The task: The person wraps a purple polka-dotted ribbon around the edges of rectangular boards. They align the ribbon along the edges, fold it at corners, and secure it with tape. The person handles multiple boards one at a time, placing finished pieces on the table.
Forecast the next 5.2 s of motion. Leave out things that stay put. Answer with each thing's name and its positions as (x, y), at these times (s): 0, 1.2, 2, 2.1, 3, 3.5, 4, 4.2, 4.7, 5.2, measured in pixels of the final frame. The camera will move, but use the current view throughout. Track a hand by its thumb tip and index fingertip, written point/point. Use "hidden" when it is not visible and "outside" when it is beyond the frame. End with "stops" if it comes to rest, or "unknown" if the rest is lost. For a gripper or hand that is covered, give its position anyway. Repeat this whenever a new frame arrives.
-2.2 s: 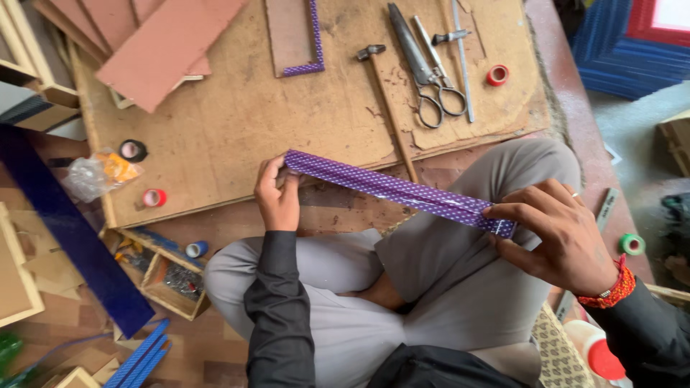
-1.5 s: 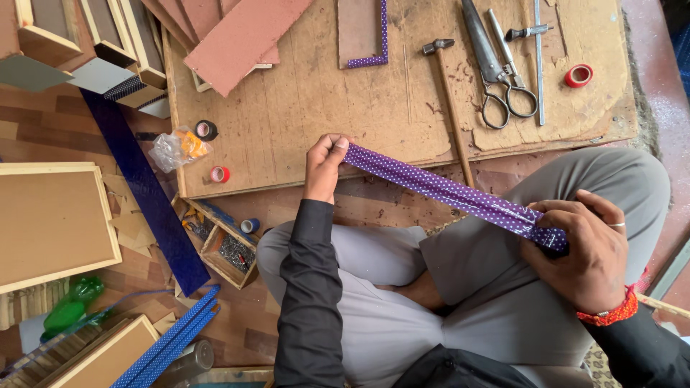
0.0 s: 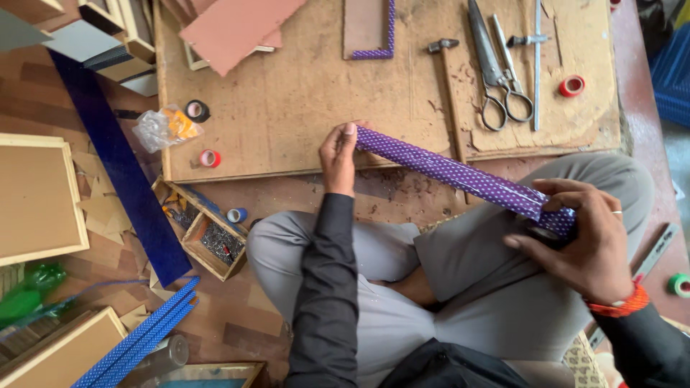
pink wood-edged board with purple trim: (447, 177) (443, 151) (475, 171) (483, 176) (490, 194) (522, 176) (521, 173) (536, 178) (506, 177) (477, 173)
purple polka-dot tape roll: (555, 226) hidden (615, 211) (620, 216) (633, 236) (644, 229) (655, 221) (672, 217) (593, 179) (604, 176)
left hand: (351, 121)/(360, 121) (343, 114)/(375, 109) (353, 121)/(343, 84) (357, 128)/(347, 89) (369, 157)/(372, 155) (519, 178)/(476, 132) (609, 213)/(615, 186) (615, 204)/(605, 176) (489, 169)/(485, 157) (448, 157)/(449, 146)
right hand: (522, 236)/(555, 207) (369, 127)/(370, 70) (367, 144)/(363, 116) (408, 160)/(391, 125) (595, 243)/(605, 222) (597, 225)/(608, 207) (607, 232)/(646, 186) (631, 233)/(671, 190) (583, 203)/(585, 164) (590, 200)/(583, 149)

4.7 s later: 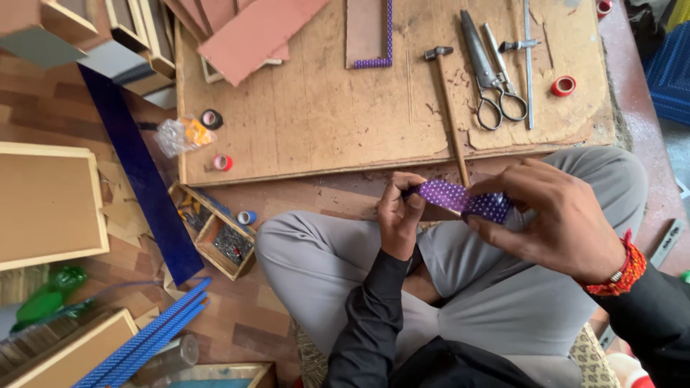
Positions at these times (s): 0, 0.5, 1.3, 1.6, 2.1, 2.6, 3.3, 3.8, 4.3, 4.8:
pink wood-edged board with purple trim: (437, 203) (415, 199) (401, 205) (401, 205) (402, 204) (408, 196) (411, 185) (393, 202) (396, 213) (392, 211)
purple polka-dot tape roll: (487, 207) (488, 205) (452, 233) (454, 238) (453, 232) (449, 226) (449, 216) (430, 245) (438, 249) (434, 243)
thin metal cutting blade: (410, 92) (410, 92) (410, 92) (410, 92) (410, 92) (410, 92) (410, 92) (410, 92) (418, 126) (430, 176)
left hand: (419, 197)/(423, 184) (387, 186)/(394, 175) (428, 225)/(389, 173) (428, 227)/(390, 177) (421, 193)/(385, 158) (394, 187)/(399, 161) (410, 183)/(403, 150) (420, 235)/(396, 186) (425, 247)/(391, 190) (422, 246)/(391, 188)
right hand: (481, 226)/(480, 195) (481, 225)/(476, 184) (444, 249)/(431, 206) (449, 259)/(424, 209) (446, 258)/(420, 212) (449, 246)/(431, 206) (452, 234)/(435, 190) (431, 265)/(412, 212) (402, 93)/(410, 47) (438, 171)/(432, 163)

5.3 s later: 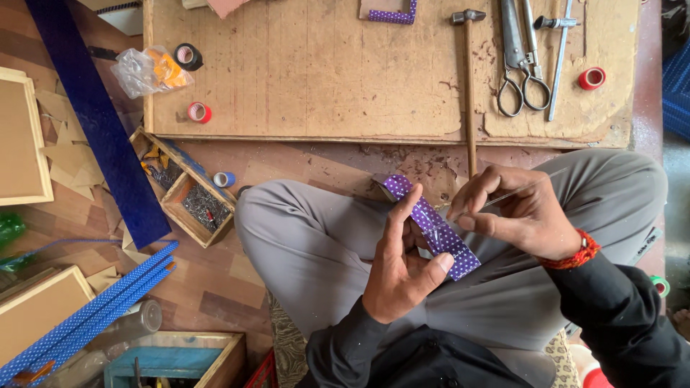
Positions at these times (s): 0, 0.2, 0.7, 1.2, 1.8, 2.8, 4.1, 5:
pink wood-edged board with purple trim: (415, 216) (416, 215) (413, 212) (418, 181) (410, 198) (406, 231) outside outside
purple polka-dot tape roll: (461, 263) (459, 263) (450, 262) (427, 252) (310, 105) (310, 105) (270, 112) (241, 95)
thin metal cutting blade: (480, 208) (504, 194) (491, 147) (481, 109) stops
left hand: (444, 260)/(416, 187) (441, 261)/(416, 185) (439, 262)/(412, 174) (420, 253)/(386, 148) (399, 210)/(391, 174) (414, 271)/(373, 201) (289, 115)/(274, 101) (243, 84)/(245, 93)
right hand: (467, 221)/(479, 214) (490, 212)/(501, 206) (483, 123)/(516, 61) (448, 211)/(450, 141) (424, 215)/(451, 165) (440, 275)/(433, 249) (393, 74)/(376, 60) (153, 140)/(119, 98)

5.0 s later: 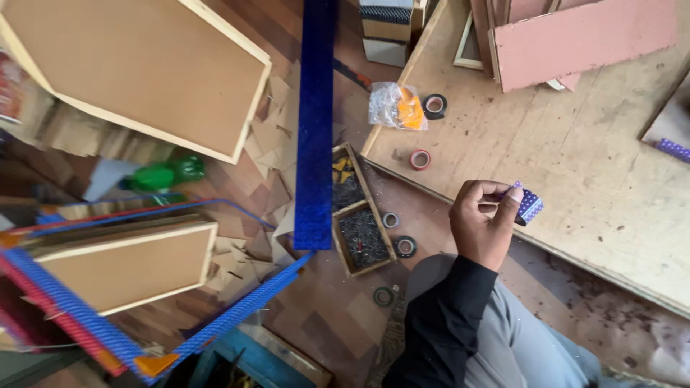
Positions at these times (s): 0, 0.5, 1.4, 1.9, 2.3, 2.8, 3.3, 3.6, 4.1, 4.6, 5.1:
pink wood-edged board: (584, 41) (593, 35) outside outside outside outside outside outside outside outside outside
purple polka-dot tape roll: (525, 206) (521, 202) (591, 325) outside outside outside outside outside outside outside outside
left hand: (517, 188)/(505, 193) (514, 187)/(503, 191) (551, 289)/(537, 281) outside outside outside outside outside outside outside outside
right hand: (486, 252)/(468, 193) (493, 33)/(520, 16) outside outside outside outside outside outside outside outside outside

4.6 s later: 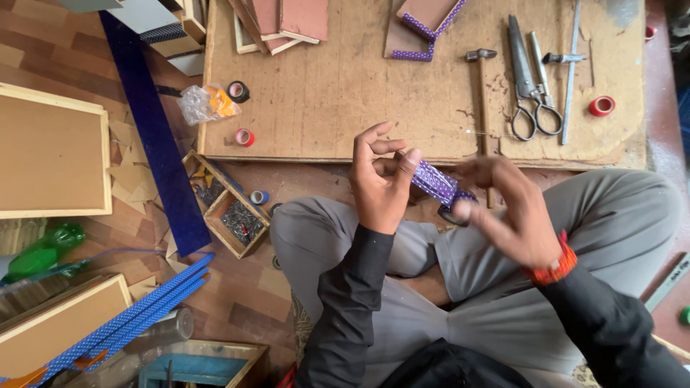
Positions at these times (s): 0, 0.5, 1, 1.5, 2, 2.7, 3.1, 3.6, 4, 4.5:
pink wood-edged board: (429, 183) (442, 161) (437, 183) (436, 212) (408, 219) (470, 196) (461, 182) (454, 178) (454, 186) (470, 183)
purple polka-dot tape roll: (457, 208) (469, 194) (477, 189) (475, 218) (466, 194) (451, 153) (430, 133) (580, 239) (599, 243) (582, 247)
left hand: (416, 150)/(385, 124) (447, 165)/(415, 126) (409, 170)/(404, 154) (420, 211)/(410, 194) (389, 215)/(379, 176) (413, 146)/(405, 123) (391, 144)/(382, 123) (382, 129)/(376, 117) (379, 134)/(379, 121) (381, 137)/(379, 123)
right hand: (457, 209)/(467, 182) (455, 185)/(452, 117) (449, 191)/(446, 159) (444, 219)/(451, 198) (430, 257)/(417, 195) (453, 188)/(449, 164) (421, 159)/(436, 111) (562, 251)/(572, 225) (578, 249)/(599, 228) (567, 255)/(576, 231)

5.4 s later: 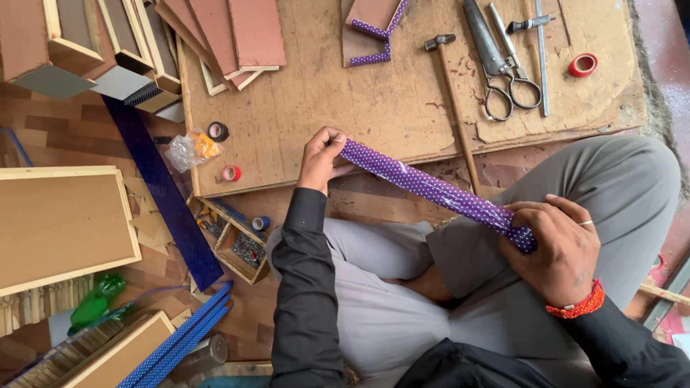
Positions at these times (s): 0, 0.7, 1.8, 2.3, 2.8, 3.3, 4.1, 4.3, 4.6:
pink wood-edged board: (426, 185) (421, 180) (423, 173) (419, 171) (408, 167) (419, 182) (416, 192) (413, 192) (419, 207)
purple polka-dot tape roll: (523, 237) (521, 234) (524, 223) (540, 213) (528, 218) (515, 224) (528, 242) hidden hidden
left hand: (341, 136)/(344, 141) (502, 208)/(451, 143) (355, 129)/(356, 111) (337, 124)/(345, 133) (318, 129)/(342, 117) (312, 131)/(327, 106) (328, 142)/(339, 122) (329, 145)/(344, 135) (323, 161)/(338, 165)
right hand: (501, 229)/(518, 219) (504, 227)/(517, 215) (487, 190)/(497, 155) (496, 200)/(460, 139) (334, 139)/(326, 93) (343, 160)/(334, 139) (438, 215)/(429, 187) (474, 238)/(468, 211) (485, 265)/(494, 254)

